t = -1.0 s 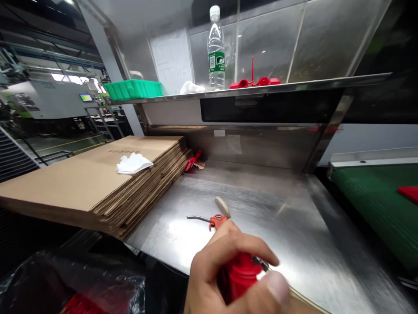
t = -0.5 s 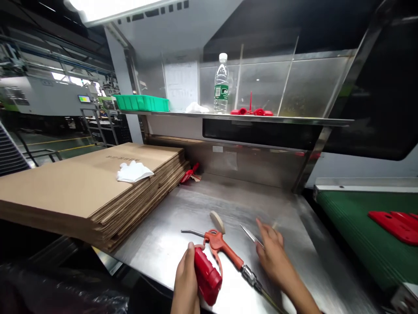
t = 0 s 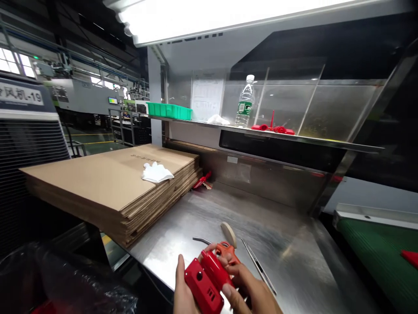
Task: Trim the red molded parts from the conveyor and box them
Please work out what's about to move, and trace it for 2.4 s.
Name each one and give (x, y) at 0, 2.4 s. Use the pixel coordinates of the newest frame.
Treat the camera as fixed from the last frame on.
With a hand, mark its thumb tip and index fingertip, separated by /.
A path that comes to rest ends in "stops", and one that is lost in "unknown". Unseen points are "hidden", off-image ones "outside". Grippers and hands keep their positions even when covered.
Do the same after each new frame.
beige half-round pad: (229, 234) (267, 250)
left hand: (194, 254)/(212, 247) (194, 242)/(211, 238)
right hand: (231, 277)/(228, 281) (270, 253)/(270, 247)

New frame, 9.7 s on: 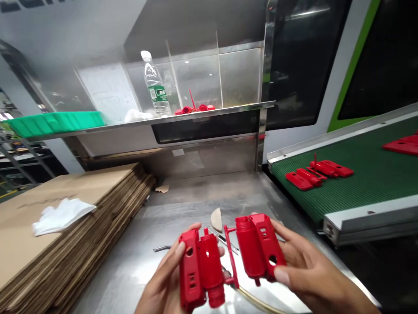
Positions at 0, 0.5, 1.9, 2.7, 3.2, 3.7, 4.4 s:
red molded housing pair on sprue: (230, 259) (237, 266) (226, 275) (235, 269) (246, 262) (234, 275) (232, 284)
left hand: (187, 246)/(188, 227) (174, 251)/(201, 231) (158, 272)/(179, 252) (157, 276)/(193, 255) (152, 266)/(201, 253) (168, 280)/(183, 274) (155, 284)/(168, 251)
right hand: (281, 270)/(256, 216) (265, 244)/(249, 229) (253, 273)/(241, 244) (250, 258)/(242, 242) unknown

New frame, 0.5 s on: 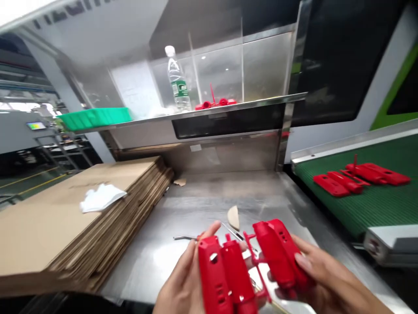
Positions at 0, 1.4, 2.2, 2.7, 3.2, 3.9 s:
red molded housing pair on sprue: (251, 266) (240, 273) (249, 268) (262, 263) (248, 274) (245, 283)
left hand: (198, 244)/(222, 227) (182, 262)/(201, 245) (181, 265)/(215, 250) (178, 256)/(227, 250) (189, 270)/(203, 266) (179, 272)/(190, 243)
right hand: (292, 249)/(272, 231) (278, 277)/(263, 245) (274, 261)/(263, 243) unknown

